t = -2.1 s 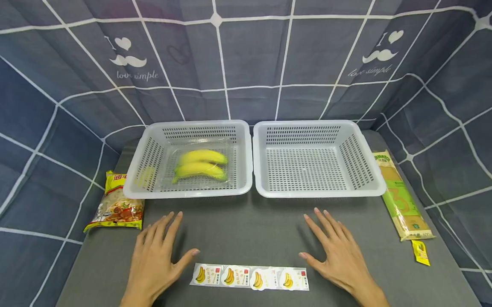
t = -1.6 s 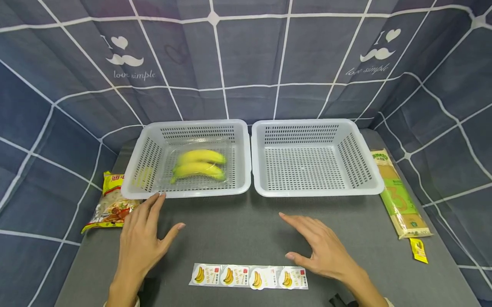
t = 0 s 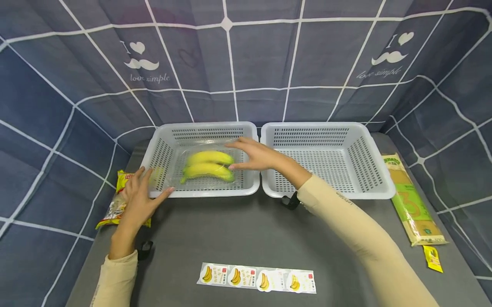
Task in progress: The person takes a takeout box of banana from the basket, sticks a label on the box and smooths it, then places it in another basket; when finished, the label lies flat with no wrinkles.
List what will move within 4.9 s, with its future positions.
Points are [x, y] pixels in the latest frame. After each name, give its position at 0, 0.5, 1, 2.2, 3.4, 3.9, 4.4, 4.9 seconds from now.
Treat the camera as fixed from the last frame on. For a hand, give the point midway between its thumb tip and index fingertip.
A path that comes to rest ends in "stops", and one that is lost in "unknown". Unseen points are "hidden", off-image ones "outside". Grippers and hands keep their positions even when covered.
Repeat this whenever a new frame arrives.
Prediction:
clear plastic box of bananas: [207, 165] [207, 165] [207, 165] [207, 162] [209, 160] [215, 163] [226, 184] [238, 214]
right hand: [225, 157] [224, 147] [217, 150] [217, 146] [230, 135] [243, 139] [256, 158] [272, 184]

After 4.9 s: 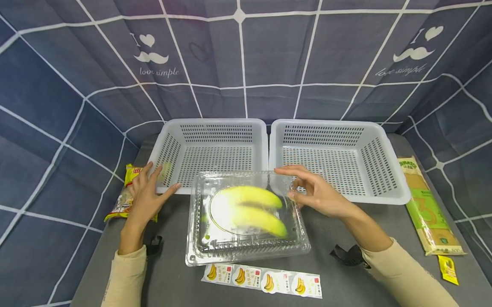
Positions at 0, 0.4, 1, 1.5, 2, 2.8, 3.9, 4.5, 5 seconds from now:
clear plastic box of bananas: [246, 216] [261, 240] [272, 240] [271, 233] stops
strip of banana labels: [261, 279] [261, 279] [261, 279] [261, 279] [261, 279] [261, 279] [262, 279] [255, 284] [264, 269]
left hand: [166, 177] [166, 176] [166, 177] [166, 177] [168, 181] [211, 278] [218, 294] [209, 291] [234, 253]
right hand: [282, 186] [297, 215] [302, 221] [302, 217] [302, 216] [302, 216] [304, 224] [293, 243] [270, 277]

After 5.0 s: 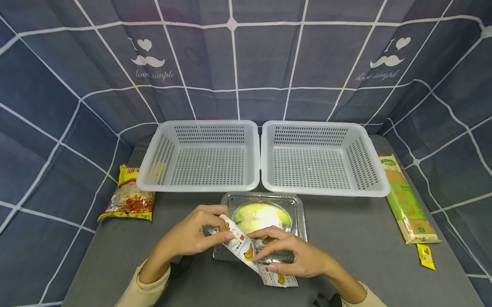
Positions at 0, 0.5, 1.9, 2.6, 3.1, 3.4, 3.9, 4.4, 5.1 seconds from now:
strip of banana labels: [254, 258] [261, 233] [265, 207] [266, 208] [268, 203] [277, 202] [287, 199] [286, 202] [286, 203]
single white banana sticker: [265, 269] [276, 248] [265, 207] [265, 211] [260, 209] [249, 213] [251, 221] [258, 226] [259, 227]
left hand: [226, 244] [232, 213] [248, 213] [253, 220] [247, 219] [231, 219] [239, 219] [254, 229] [254, 234]
right hand: [260, 266] [267, 232] [266, 199] [262, 202] [266, 202] [277, 200] [291, 199] stops

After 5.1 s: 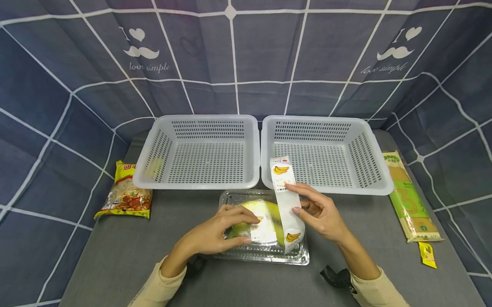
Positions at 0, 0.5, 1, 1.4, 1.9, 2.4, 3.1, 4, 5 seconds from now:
strip of banana labels: [287, 203] [286, 205] [276, 229] [271, 241] [272, 240] [256, 245] [236, 269] [234, 264] [234, 264]
left hand: [254, 235] [250, 226] [234, 215] [237, 240] [233, 239] [211, 245] [195, 268] [205, 218] [227, 217]
right hand: [290, 202] [288, 209] [281, 237] [279, 250] [282, 240] [287, 247] [295, 246] [342, 187] [360, 175]

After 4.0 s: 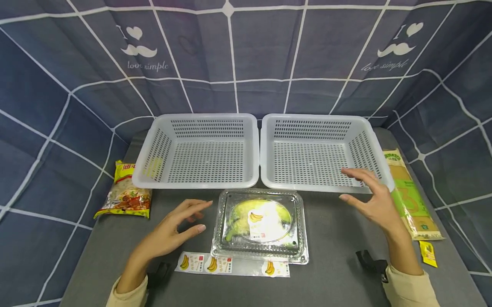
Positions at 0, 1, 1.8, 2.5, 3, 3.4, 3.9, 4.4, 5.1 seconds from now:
clear plastic box of bananas: [260, 225] [260, 225] [256, 232] [260, 226] [267, 207] [272, 184] [288, 143] [302, 143] [309, 154]
single white banana sticker: [258, 224] [257, 226] [254, 234] [255, 227] [262, 208] [267, 183] [284, 142] [305, 141] [315, 152]
left hand: [203, 218] [226, 217] [221, 222] [218, 213] [224, 192] [230, 171] [251, 134] [278, 129] [292, 142]
right hand: [342, 186] [361, 175] stops

